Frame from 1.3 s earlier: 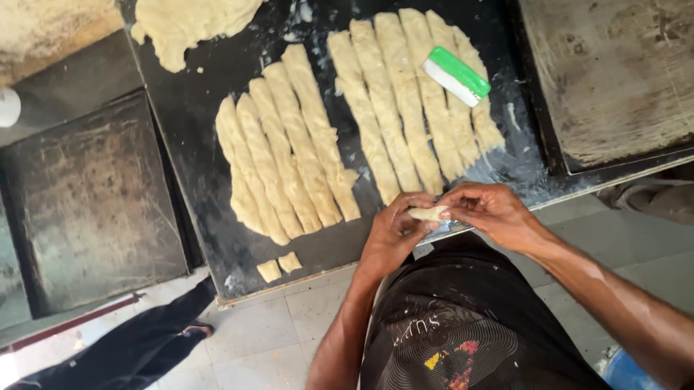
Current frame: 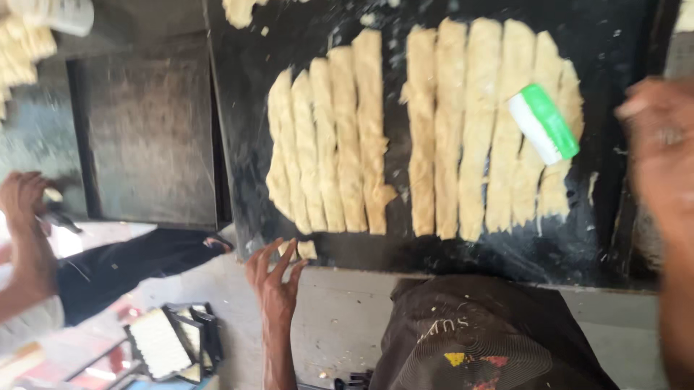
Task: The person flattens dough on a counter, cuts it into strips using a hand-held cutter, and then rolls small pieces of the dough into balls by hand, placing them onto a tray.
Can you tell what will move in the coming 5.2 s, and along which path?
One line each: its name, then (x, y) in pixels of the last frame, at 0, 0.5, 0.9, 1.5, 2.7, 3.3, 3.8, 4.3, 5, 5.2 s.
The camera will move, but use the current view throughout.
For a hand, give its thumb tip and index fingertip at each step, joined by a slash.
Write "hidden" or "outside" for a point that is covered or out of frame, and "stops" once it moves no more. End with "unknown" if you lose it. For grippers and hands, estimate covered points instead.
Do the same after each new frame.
small cut dough piece: (307, 250) (297, 229) (355, 242) (400, 226) (438, 251) (422, 248) (497, 256) (671, 142) (687, 74) (687, 74)
small cut dough piece: (286, 249) (286, 249) (286, 249) (286, 249) (286, 249) (286, 249) (286, 249) (286, 249) (284, 249) (272, 250)
small dough lump: (384, 195) (386, 190) (607, 142) outside hidden hidden outside stops
small dough scrap: (554, 203) (554, 203) (554, 203) (554, 203) (591, 290) hidden hidden hidden hidden hidden
left hand: (304, 263)/(293, 243) (283, 252)/(286, 239) (356, 256)/(358, 243) (422, 231)/(419, 217) (442, 264)/(448, 250) (415, 263)/(433, 242) (493, 262)/(500, 235) (619, 188)/(642, 137) (292, 244)/(277, 231) (274, 246)/(265, 243)
right hand: (587, 128)/(600, 107) (382, 209)/(375, 198) (621, 151)/(610, 138) outside (582, 303)/(587, 286) (433, 287)/(422, 266) (511, 266)/(507, 248) outside (584, 203)/(589, 188) (547, 211)/(550, 196)

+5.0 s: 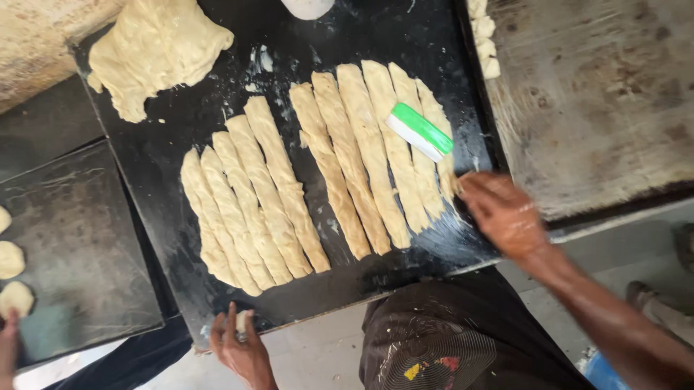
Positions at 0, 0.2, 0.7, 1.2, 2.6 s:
small cut dough piece: (243, 322) (232, 328) (286, 289) (402, 283) (489, 176)
left hand: (249, 314)/(231, 307) (234, 322)/(224, 322) (286, 297)/(285, 275) (402, 291)/(402, 256) (476, 192)/(483, 167)
right hand: (466, 191)/(465, 177) (446, 206)/(442, 193) (492, 235)/(486, 223) (412, 282)/(402, 267) (496, 184)/(492, 168)

